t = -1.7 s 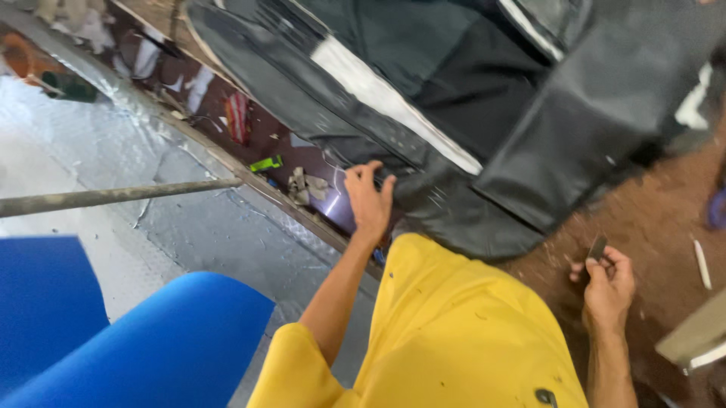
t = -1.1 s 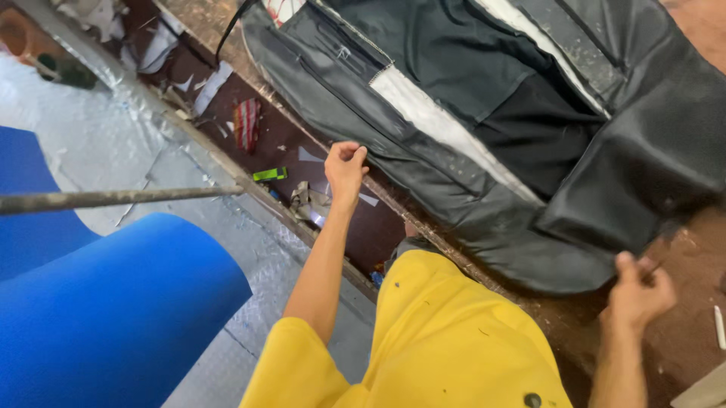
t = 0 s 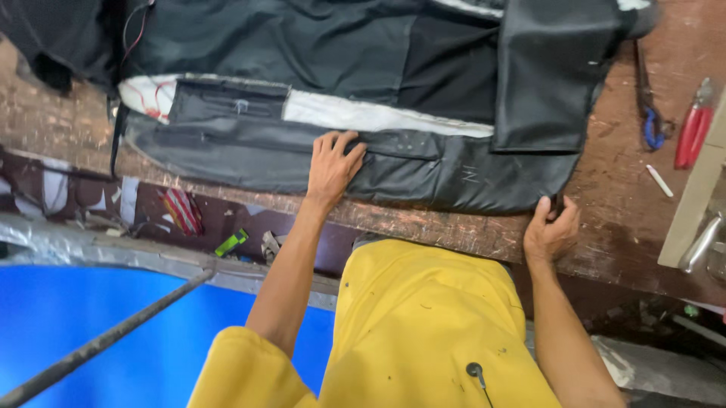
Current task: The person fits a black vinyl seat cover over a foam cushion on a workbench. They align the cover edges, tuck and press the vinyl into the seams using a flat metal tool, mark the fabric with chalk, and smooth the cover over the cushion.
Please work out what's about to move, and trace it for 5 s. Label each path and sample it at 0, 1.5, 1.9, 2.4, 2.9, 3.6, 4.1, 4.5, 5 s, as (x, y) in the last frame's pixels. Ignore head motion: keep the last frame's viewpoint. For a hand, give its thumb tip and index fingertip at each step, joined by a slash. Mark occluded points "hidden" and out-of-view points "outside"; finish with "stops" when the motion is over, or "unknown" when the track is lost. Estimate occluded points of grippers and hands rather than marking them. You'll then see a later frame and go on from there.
left hand: (362, 159)/(363, 145) (364, 200)/(360, 183) (361, 199)/(358, 183) (359, 199)/(356, 183) (365, 197)/(360, 182) stops
right hand: (544, 196)/(561, 196) (534, 201)/(556, 202) (533, 201)/(556, 200) (530, 202)/(554, 200) (531, 200)/(552, 204) (535, 190)/(557, 196) stops

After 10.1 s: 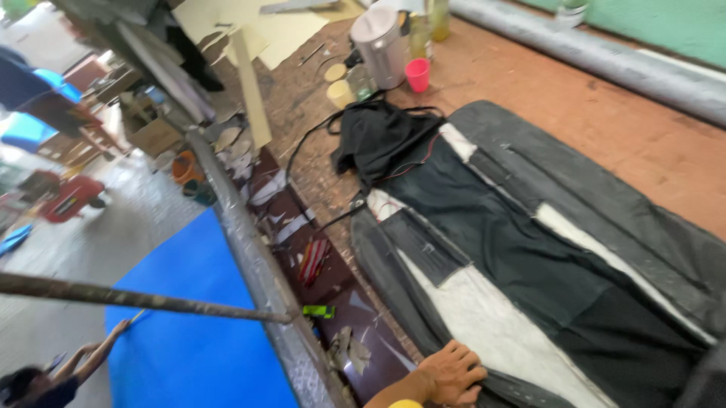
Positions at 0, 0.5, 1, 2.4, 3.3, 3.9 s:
black vinyl seat cover: (533, 283) (535, 272) (530, 273) (585, 314) (613, 338) (638, 350)
left hand: (480, 391)/(481, 375) (480, 390)/(482, 371) (479, 382)/(484, 364) outside outside outside

